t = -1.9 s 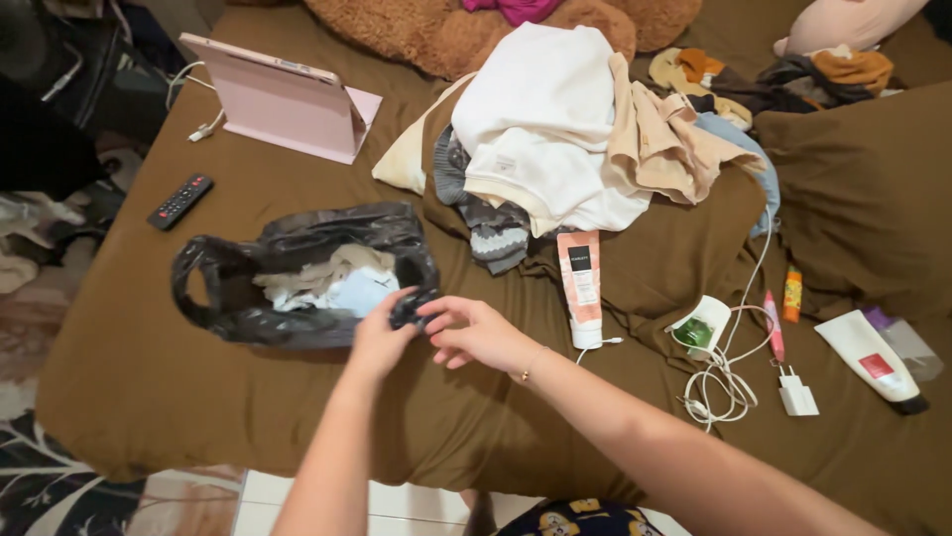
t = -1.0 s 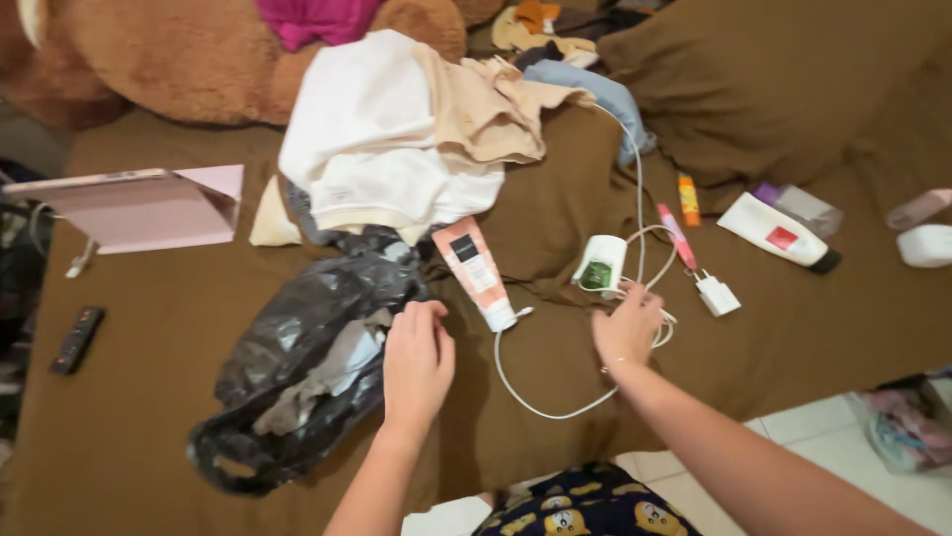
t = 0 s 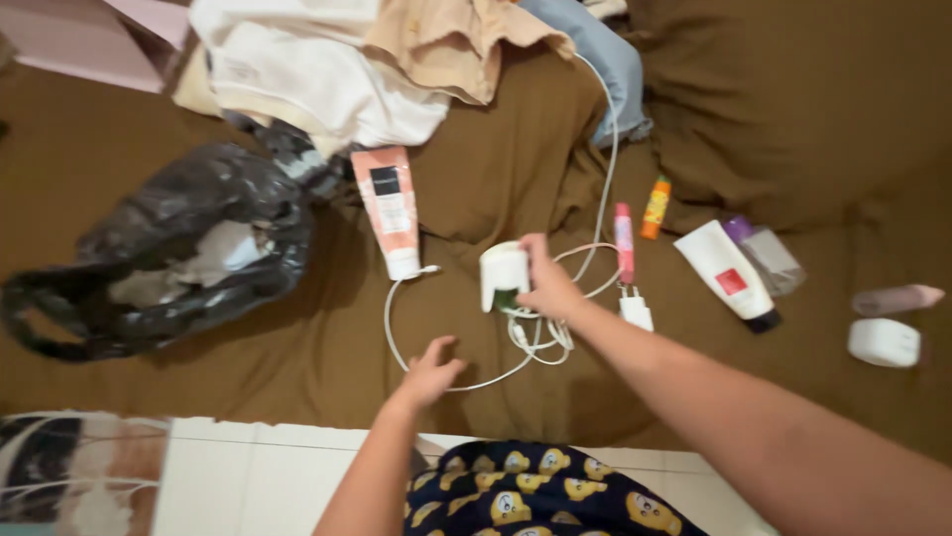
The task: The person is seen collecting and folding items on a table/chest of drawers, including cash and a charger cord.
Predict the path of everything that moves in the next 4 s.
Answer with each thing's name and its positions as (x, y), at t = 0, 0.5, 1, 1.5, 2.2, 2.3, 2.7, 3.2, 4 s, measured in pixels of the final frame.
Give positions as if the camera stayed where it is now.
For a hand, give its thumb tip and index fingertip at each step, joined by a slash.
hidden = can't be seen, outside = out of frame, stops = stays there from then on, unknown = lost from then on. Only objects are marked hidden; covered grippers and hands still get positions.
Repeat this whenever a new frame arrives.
white mosquito repellent device with green bottle: (506, 275) (568, 256) (636, 51) (380, 86) outside outside outside outside outside
white power cord with plug: (541, 332) (558, 334) (558, 299) (524, 317) (470, 274) (466, 263) (415, 230) outside outside
thin white charging cable: (599, 231) (521, 384) (547, 204) (607, 192) (607, 192) (607, 192) (607, 192) (607, 192) hidden
left hand: (461, 362)/(449, 335) (501, 378)/(502, 383) (456, 145)/(470, 171) (442, 189)/(348, 94) outside outside outside unknown
right hand: (518, 296)/(523, 246) (567, 266)/(569, 246) (640, 39)/(627, 12) (350, 129)/(382, 5) (509, 256)/(509, 262) (557, 236)/(557, 246) (478, 152)/(505, 161) outside outside

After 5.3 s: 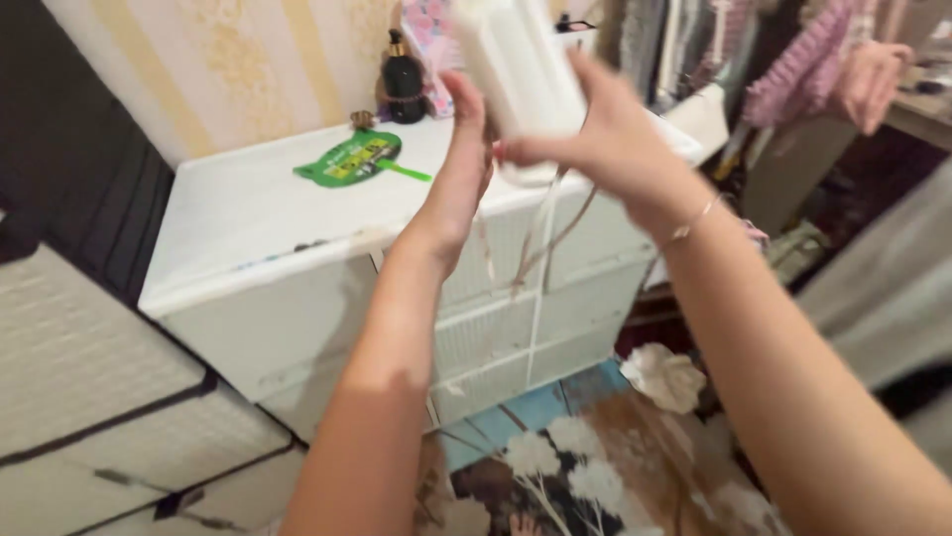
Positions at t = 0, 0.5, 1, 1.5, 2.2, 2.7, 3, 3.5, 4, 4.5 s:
white mosquito repellent device with green bottle: (521, 82) (393, 49) (370, 150) (388, 139) (381, 122) (465, 105) (485, 102) (435, 103) (272, 116) (319, 116)
white power cord with plug: (535, 261) (399, 155) (346, 170) (351, 161) (334, 153) (383, 133) (379, 108) (350, 128) (419, 166) (414, 185)
green cat-shaped hand fan: (354, 159) (300, 160) (269, 152) (275, 144) stops
left hand: (477, 84)/(516, 72) (373, 201)/(374, 187) (303, 189)/(293, 183) (413, 239)/(436, 219) (431, 167)/(445, 161) (343, 150)/(354, 146) (321, 114)/(332, 119) (429, 128)/(410, 91) (295, 118)/(281, 116) (344, 120)/(324, 112)
right hand: (517, 143)/(527, 68) (355, 84)/(383, 45) (348, 165)/(377, 134) (363, 154)/(389, 122) (361, 146)/(365, 122) (437, 131)/(446, 110) (456, 120)/(469, 109) (414, 110)/(426, 102) (451, 101)/(448, 116) (444, 143)/(450, 154)

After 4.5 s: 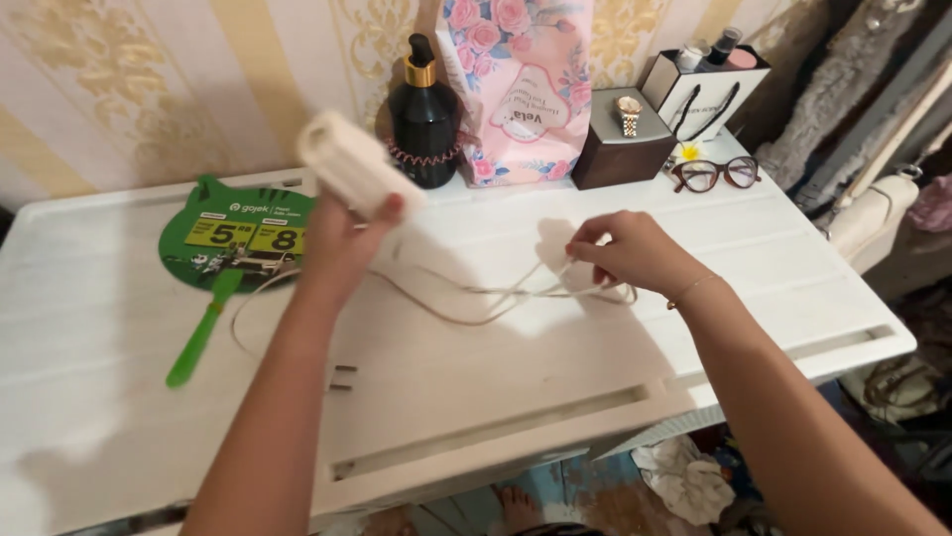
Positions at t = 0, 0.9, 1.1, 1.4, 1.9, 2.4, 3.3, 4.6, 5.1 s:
white mosquito repellent device with green bottle: (357, 168) (543, 201) (543, 201) (572, 189) (619, 196) (676, 181) (677, 177) (322, 308) (322, 308)
white power cord with plug: (498, 302) (468, 302) (499, 293) (537, 300) (619, 295) (597, 288) (285, 182) (200, 248) (123, 236)
left hand: (398, 198)/(367, 162) (405, 279)/(430, 285) (437, 254)/(461, 241) (583, 223)/(556, 173) (611, 249)/(592, 168) (534, 235)/(533, 227) (272, 145)/(286, 128) outside/(19, 295) outside
right hand: (569, 253)/(571, 264) (553, 221)/(593, 156) (588, 257)/(591, 236) (584, 274)/(584, 269) (644, 202)/(649, 180) (642, 200)/(673, 142) (655, 192)/(712, 143) (243, 231)/(245, 242) (219, 236)/(219, 307)

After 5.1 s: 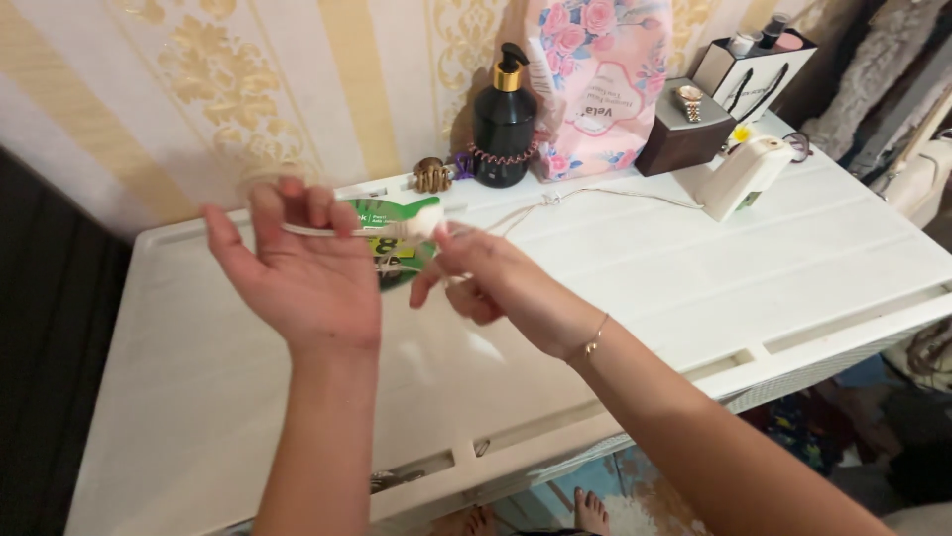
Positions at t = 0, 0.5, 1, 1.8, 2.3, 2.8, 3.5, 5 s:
white power cord with plug: (394, 231) (442, 249) (469, 277) (503, 214) (515, 195) (504, 186) (476, 260) (462, 212)
left hand: (213, 207)/(275, 229) (421, 212)/(436, 201) (448, 251)/(500, 263) (440, 173)/(470, 175) (464, 178)/(481, 157) (466, 197)/(457, 180) (501, 202)/(513, 262) (443, 180)/(490, 162)
right hand: (442, 229)/(430, 292) (463, 180)/(457, 193) (487, 218)/(476, 205) (520, 181)/(496, 206) (519, 229)/(524, 206) (535, 212)/(534, 194) (498, 234)/(514, 204) (499, 249)/(509, 240)

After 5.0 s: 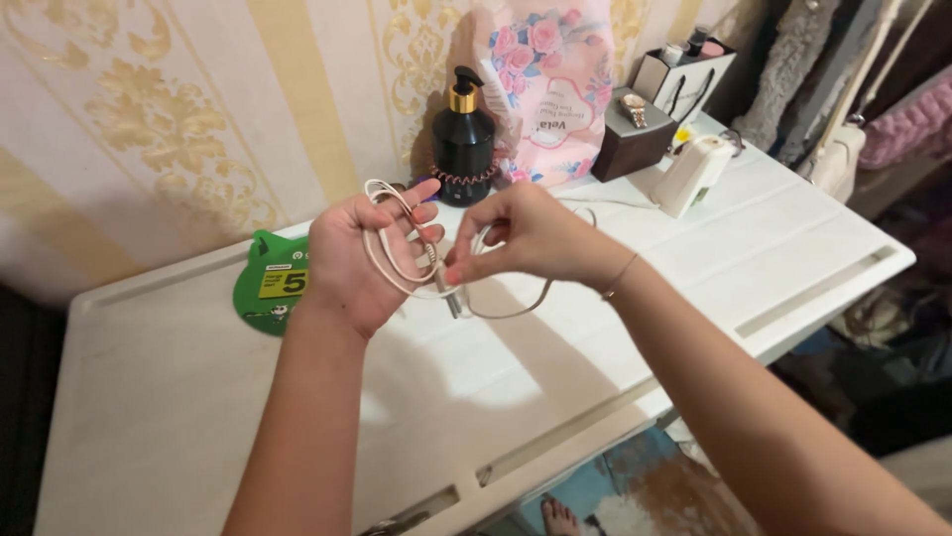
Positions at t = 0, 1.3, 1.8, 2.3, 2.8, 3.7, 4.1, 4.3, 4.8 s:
white power cord with plug: (409, 246) (519, 298) (572, 250) (608, 234) (663, 210) (719, 154) (720, 159) (690, 189) (676, 198)
left hand: (385, 210)/(434, 185) (495, 249)/(501, 242) (556, 190)/(546, 202) (631, 146)/(615, 185) (704, 131)/(710, 158) (706, 111)/(697, 103) (734, 116)/(728, 106) (706, 158)/(703, 153) (706, 163)/(709, 187)
right hand: (453, 282)/(463, 271) (482, 244)/(464, 233) (612, 202)/(570, 171) (613, 180)/(644, 151) (703, 150)/(718, 153) (784, 192)/(779, 200) (749, 190)/(749, 187) (723, 205)/(755, 184) (750, 175)/(746, 179)

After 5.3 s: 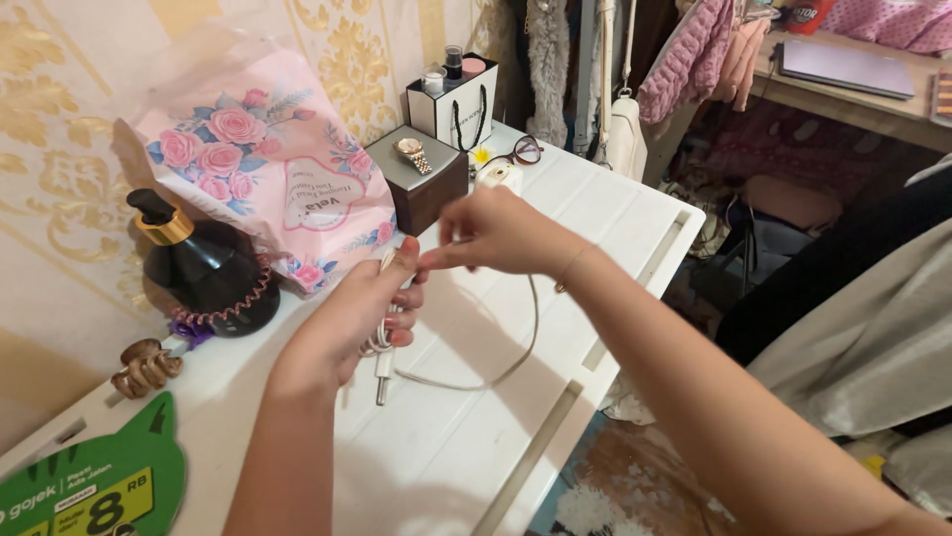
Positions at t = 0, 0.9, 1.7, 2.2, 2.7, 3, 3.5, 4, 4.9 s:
white mosquito repellent device with green bottle: (497, 177) (497, 177) (497, 177) (497, 177) (497, 177) (497, 177) (497, 177) (497, 177) (445, 182)
white power cord with plug: (387, 325) (381, 295) (386, 297) (423, 312) (433, 288) (314, 273) (279, 288) (418, 291) (470, 282)
left hand: (413, 240)/(420, 285) (340, 218)/(364, 245) (368, 214)/(405, 244) (436, 253)/(452, 271) (446, 269)/(428, 275) (329, 253)/(326, 274) (311, 275)/(311, 291) (367, 317)/(366, 300) (462, 207)/(418, 151)
right hand: (425, 264)/(455, 259) (393, 297)/(422, 307) (421, 307)/(441, 312) (440, 258)/(441, 255) (450, 269)/(439, 256) (476, 210)/(476, 205) (492, 186)/(484, 187) (540, 242)/(495, 236) (511, 223)/(501, 234)

